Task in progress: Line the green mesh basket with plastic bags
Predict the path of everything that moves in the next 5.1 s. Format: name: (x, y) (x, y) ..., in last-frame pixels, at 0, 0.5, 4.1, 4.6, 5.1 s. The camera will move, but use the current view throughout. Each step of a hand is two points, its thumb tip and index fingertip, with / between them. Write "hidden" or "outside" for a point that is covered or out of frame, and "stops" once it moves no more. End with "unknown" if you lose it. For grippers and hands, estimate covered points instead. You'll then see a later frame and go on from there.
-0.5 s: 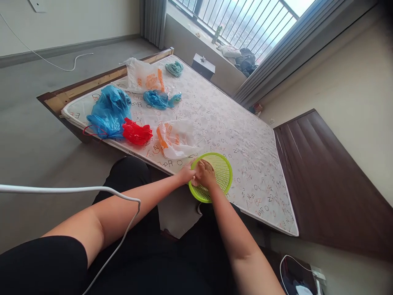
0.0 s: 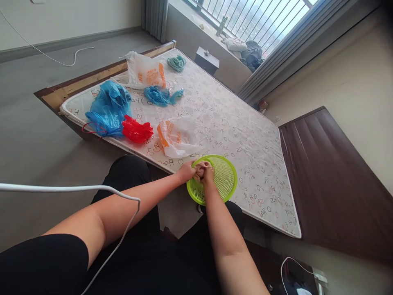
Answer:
pink cloth: (200, 172) (194, 174) hidden (146, 118) (146, 118)
right hand: (205, 162)/(204, 162) (192, 176)/(193, 167) (181, 198)/(176, 188) (175, 198)/(171, 192) (175, 199)/(171, 193)

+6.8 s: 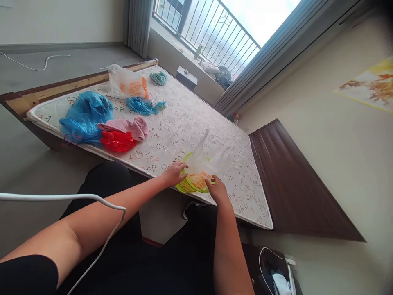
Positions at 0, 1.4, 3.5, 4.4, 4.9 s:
green mesh basket: (194, 175) (194, 175) (193, 174) (195, 184) (193, 175)
white plastic bag with orange print: (200, 169) (200, 177) (191, 179) (195, 183) (193, 175)
left hand: (186, 174)/(189, 169) (186, 186)/(188, 184) (178, 172)/(181, 156) (179, 179)/(190, 161) (182, 164)/(183, 162)
right hand: (206, 180)/(208, 177) (205, 193)/(206, 191) unknown

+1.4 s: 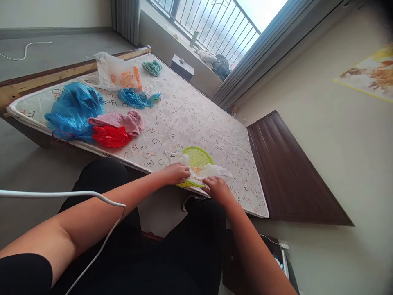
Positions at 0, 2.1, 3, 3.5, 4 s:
green mesh basket: (196, 166) (191, 168) (193, 178) (191, 169) (193, 171)
white plastic bag with orange print: (198, 171) (189, 173) (193, 177) (191, 169) (195, 171)
left hand: (184, 180)/(186, 179) (175, 167)/(178, 150) (177, 174)/(188, 155) (179, 159)/(180, 157) (183, 163)/(179, 163)

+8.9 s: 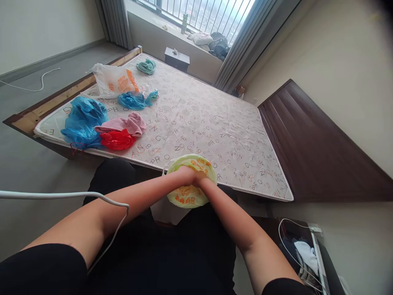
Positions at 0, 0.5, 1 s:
green mesh basket: hidden (188, 185) (190, 177)
white plastic bag with orange print: hidden (186, 186) (189, 179)

